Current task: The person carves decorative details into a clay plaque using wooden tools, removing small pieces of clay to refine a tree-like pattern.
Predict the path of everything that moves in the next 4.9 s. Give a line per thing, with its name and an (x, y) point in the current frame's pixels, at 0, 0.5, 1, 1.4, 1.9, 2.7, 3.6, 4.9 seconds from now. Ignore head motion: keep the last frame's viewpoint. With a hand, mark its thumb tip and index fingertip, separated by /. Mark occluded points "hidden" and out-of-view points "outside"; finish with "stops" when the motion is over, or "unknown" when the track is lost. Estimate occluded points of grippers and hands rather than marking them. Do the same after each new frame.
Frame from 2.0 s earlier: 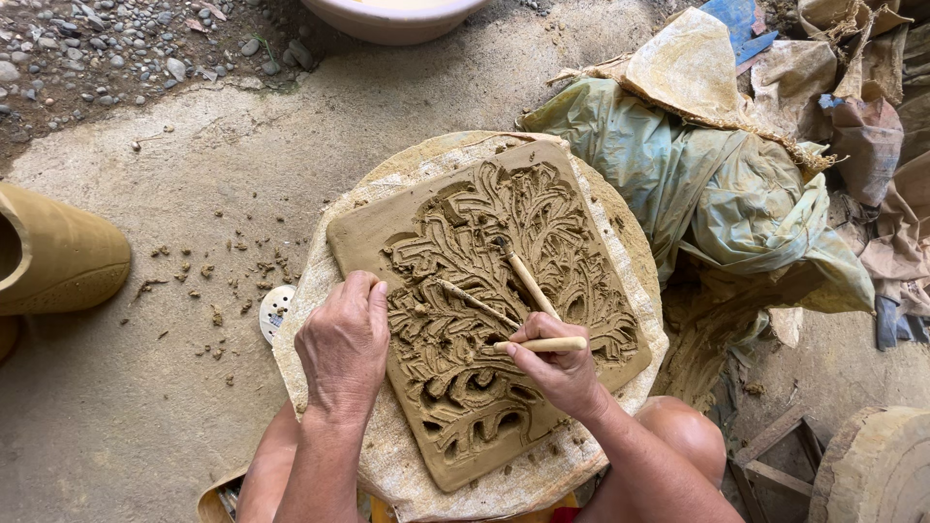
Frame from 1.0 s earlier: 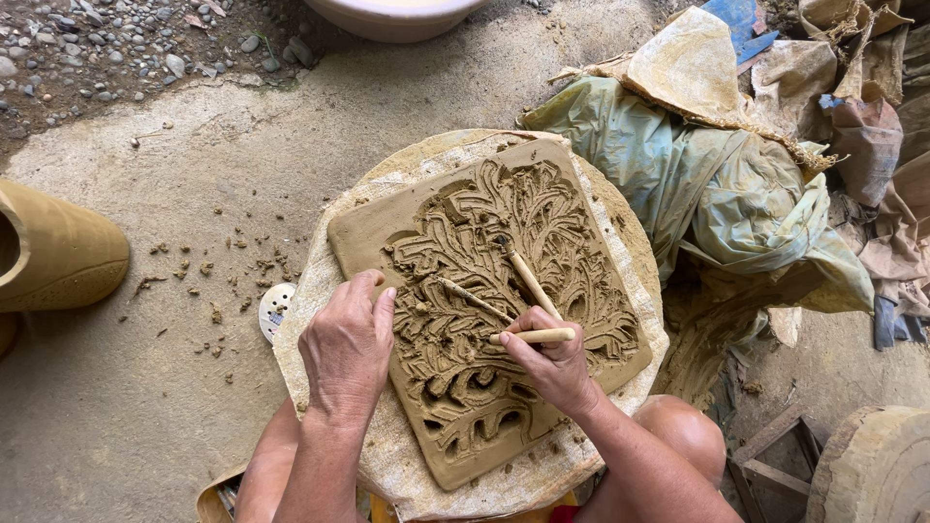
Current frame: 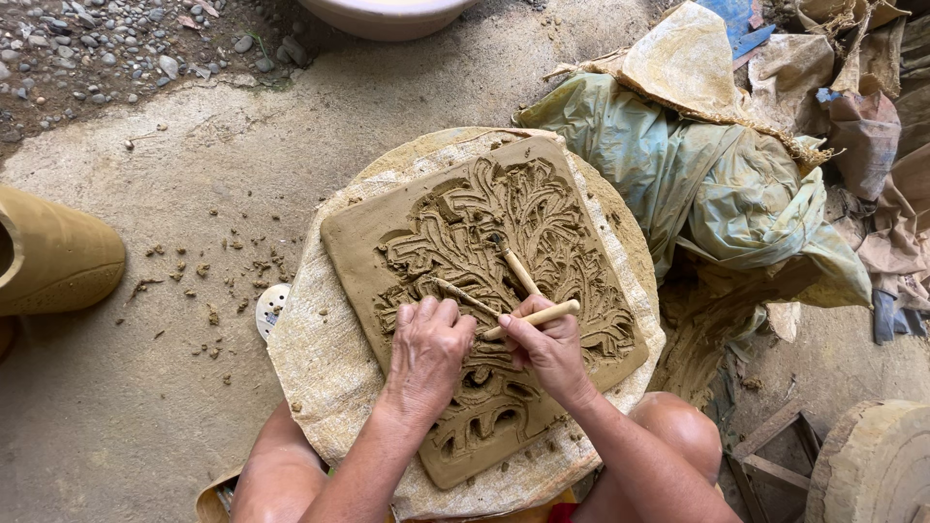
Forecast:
wooden-handled clay carving tool: (533, 320) (554, 346) (538, 344) (533, 342) (525, 344) (527, 333) (550, 310) (526, 329)
left hand: (461, 327)/(462, 327) (476, 340)/(475, 325) (362, 310)/(331, 275) (376, 315)/(348, 276) (379, 315)/(350, 277) (393, 320)/(363, 281) (410, 318)/(382, 278) (382, 312)/(359, 271)
right hand: (506, 315)/(511, 327) (531, 346)/(528, 331) (503, 345)/(510, 352) (501, 343)/(507, 350) (496, 343)/(500, 346) (497, 331)/(503, 342) (523, 306)/(524, 318) (498, 331)/(503, 334)

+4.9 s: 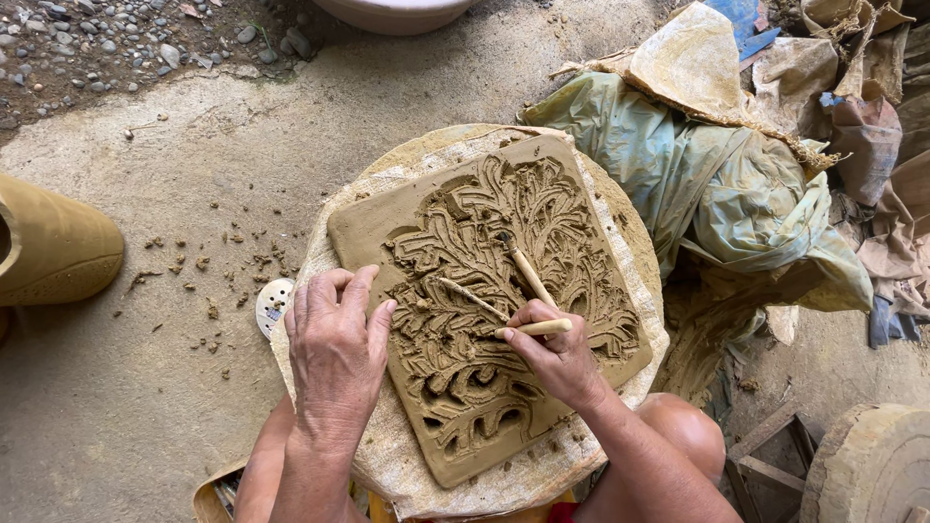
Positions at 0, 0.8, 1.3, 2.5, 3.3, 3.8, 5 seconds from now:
wooden-handled clay carving tool: (535, 328) (524, 364) (518, 330) (525, 348) (503, 333) (554, 339) (544, 309)
left hand: (392, 309)/(371, 268) (401, 313)/(378, 272) (403, 318)/(381, 276) (409, 321)/(385, 278) (412, 321)/(387, 279) (494, 348)/(484, 310) (455, 345)/(455, 335)
right hand: (507, 330)/(512, 333) (497, 346)/(504, 351) (493, 328)/(512, 336) (493, 348)/(503, 349) (494, 334)/(506, 335) (526, 344)/(521, 332) (519, 305)/(524, 321)

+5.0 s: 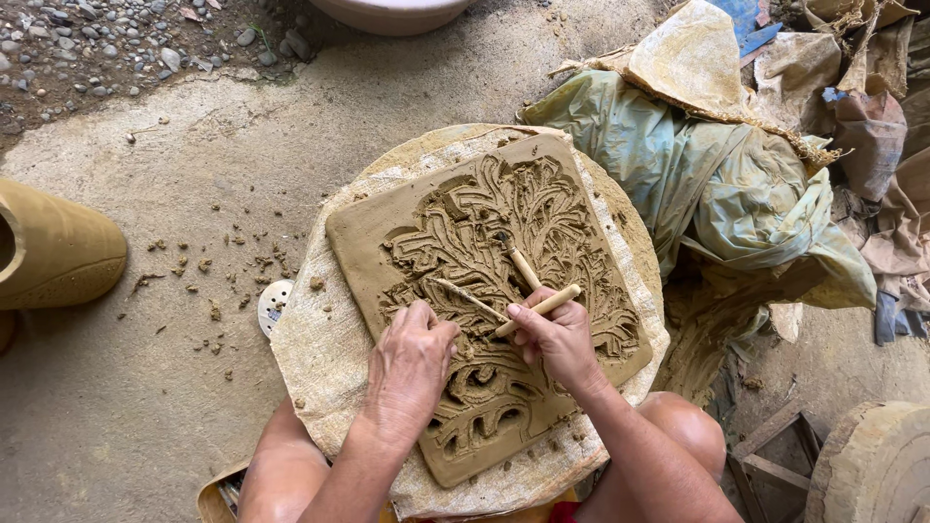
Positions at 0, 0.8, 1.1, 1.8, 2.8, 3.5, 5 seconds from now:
wooden-handled clay carving tool: (539, 309) (543, 352) (522, 366) (520, 358) (530, 375) (517, 374) (514, 358)
left hand: (451, 347)/(452, 336) (339, 329)/(328, 293) (380, 327)/(350, 281) (386, 328)/(358, 284) (379, 313)/(358, 270) (398, 318)/(378, 275) (404, 323)/(384, 276)
right hand: (514, 306)/(519, 321) (510, 341)/(513, 350) (487, 350)/(496, 357) (492, 349)/(501, 356) (508, 378)/(506, 367) (495, 373)/(491, 364) (495, 356)/(500, 351)

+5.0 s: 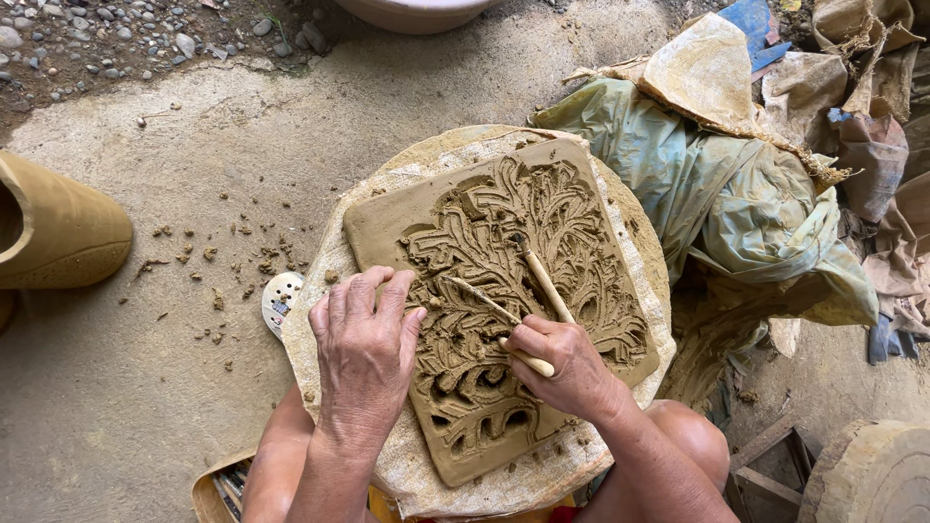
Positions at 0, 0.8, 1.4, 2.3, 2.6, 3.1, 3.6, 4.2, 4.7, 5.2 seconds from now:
wooden-handled clay carving tool: (529, 359) (586, 350) (625, 364) (539, 364) (546, 352) (531, 355) (531, 354) (521, 360) (547, 348) (570, 337)
left hand: (425, 318)/(407, 271) (508, 354)/(495, 307) (415, 310)/(426, 295) (382, 328)/(355, 281) (393, 333)/(358, 285) (394, 333)/(355, 278) (392, 328)/(359, 292) (414, 324)/(400, 315) (459, 368)/(475, 347) (441, 343)/(457, 328)
right hand: (510, 357)/(516, 352) (555, 353)/(553, 341) (592, 363)/(590, 350) (508, 359)/(510, 357) (514, 354)/(514, 350) (493, 350)/(499, 350) (493, 343)/(503, 349) (485, 350)/(502, 358) (512, 338)/(525, 347) (534, 334)/(535, 333)

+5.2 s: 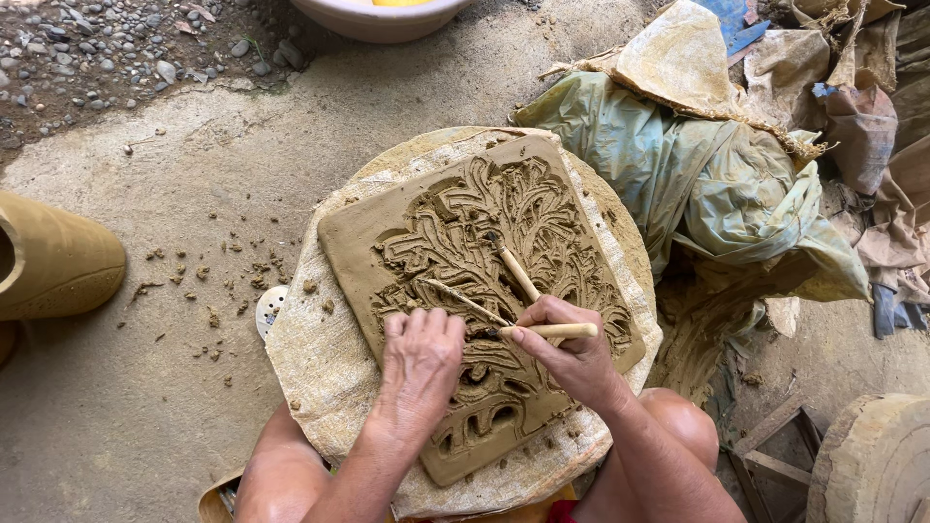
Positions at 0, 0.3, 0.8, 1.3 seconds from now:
wooden-handled clay carving tool: (549, 331) (536, 341) (542, 352) (566, 325)
left hand: (427, 344)/(442, 329) (337, 297)/(327, 272) (465, 333)/(464, 319) (407, 320)/(392, 315)
right hand: (514, 330)/(515, 329) (504, 346)/(500, 335) (511, 365)/(509, 342) (540, 334)/(539, 317)

